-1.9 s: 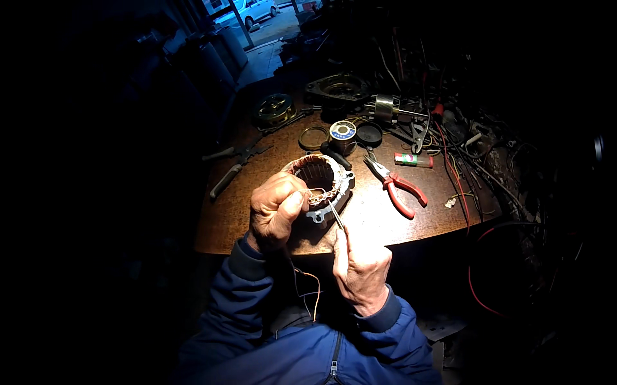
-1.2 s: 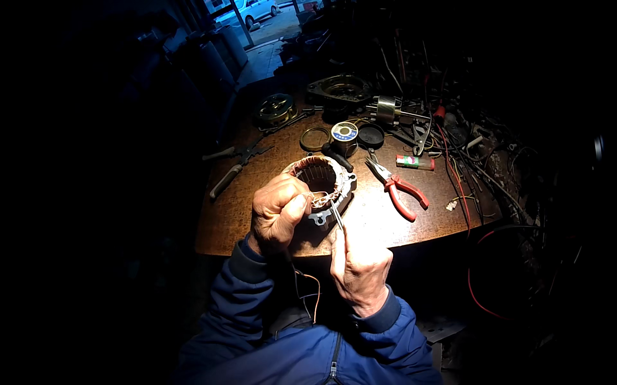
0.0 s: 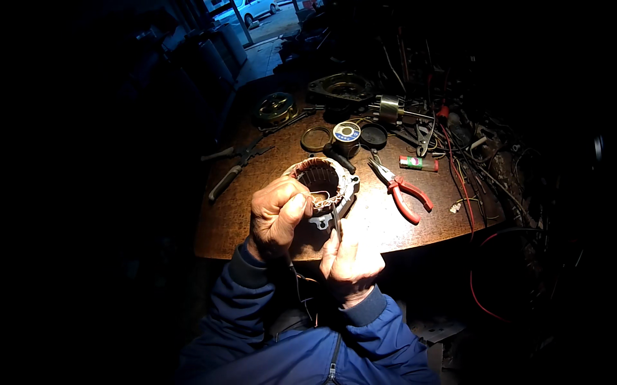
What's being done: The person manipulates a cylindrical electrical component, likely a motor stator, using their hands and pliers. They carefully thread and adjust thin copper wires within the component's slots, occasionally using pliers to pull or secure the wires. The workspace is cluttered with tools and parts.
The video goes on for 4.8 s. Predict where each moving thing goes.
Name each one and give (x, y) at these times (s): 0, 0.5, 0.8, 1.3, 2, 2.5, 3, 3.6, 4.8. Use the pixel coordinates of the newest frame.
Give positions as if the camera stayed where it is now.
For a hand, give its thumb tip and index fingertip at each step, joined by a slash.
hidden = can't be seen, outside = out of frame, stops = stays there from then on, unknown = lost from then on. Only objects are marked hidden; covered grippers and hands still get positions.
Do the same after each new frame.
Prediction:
motor stator with copper windings and lead wires: (322, 192) (322, 191) (321, 192) (321, 191) (320, 191) (320, 191) (319, 192) (319, 192) (306, 191)
thin flat metal tool: (336, 222) (339, 223) (339, 218) (341, 217) (340, 216) (340, 215) (341, 216) (345, 210) (349, 243)
left hand: (303, 197)/(306, 214) (301, 194)/(305, 214) (302, 192)/(305, 213) (303, 194)/(305, 214) (305, 196)/(306, 213) (304, 195)/(306, 213) (310, 189)/(312, 206) (317, 184)/(319, 197) (326, 191)/(319, 202)
right hand: (337, 229)/(346, 216) (336, 228)/(345, 220) (336, 227)/(344, 221) (339, 230)/(347, 223) (339, 225)/(344, 220) (334, 225)/(342, 223) (338, 223)/(345, 221) (340, 214)/(343, 215) (363, 215)/(354, 221)

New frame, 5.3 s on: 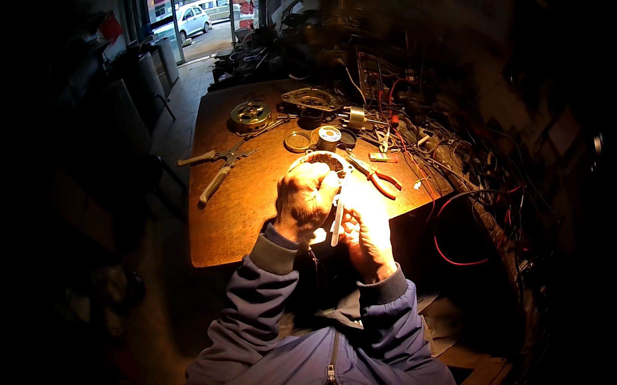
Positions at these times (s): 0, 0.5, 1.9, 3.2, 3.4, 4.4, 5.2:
thin flat metal tool: (337, 219) (337, 221) (327, 202) stops
left hand: (330, 174)/(324, 185) (326, 179)/(319, 190) (325, 182)/(323, 197) (332, 180)/(323, 194) (327, 179)/(318, 194) (331, 179)/(322, 197) (336, 184)/(325, 200)
right hand: (351, 203)/(344, 201) (345, 202)/(336, 199) (323, 214)/(334, 208) (330, 210)/(341, 202) (328, 211)/(339, 203) (331, 212)/(342, 203) (330, 210)/(335, 203)

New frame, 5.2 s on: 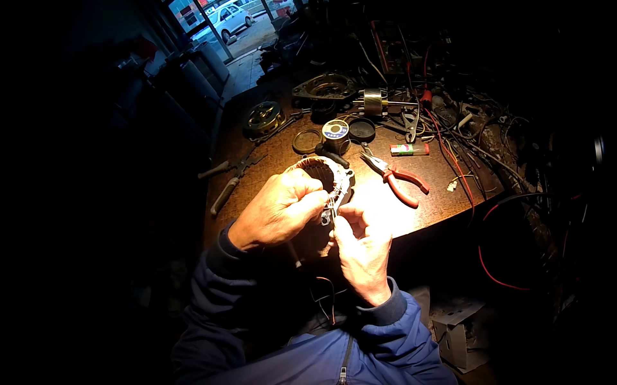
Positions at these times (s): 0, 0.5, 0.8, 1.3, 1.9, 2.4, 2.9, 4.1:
thin flat metal tool: (334, 214) (340, 206) (343, 204) (346, 198) (348, 194) (342, 195) (344, 198) (349, 205)
left hand: (324, 198)/(313, 216) (322, 196)/(312, 213) (319, 191)/(307, 208) (315, 180)/(312, 202) (318, 173)/(316, 195) (320, 211)/(323, 197) (324, 211)/(318, 181) (327, 214)/(326, 201)
right hand: (331, 222)/(338, 213) (346, 218)/(347, 205) (355, 217)/(351, 205) (364, 213)/(355, 196) (358, 193)/(347, 188) (364, 196)/(338, 186) (363, 196)/(341, 191) (360, 206)/(346, 198)

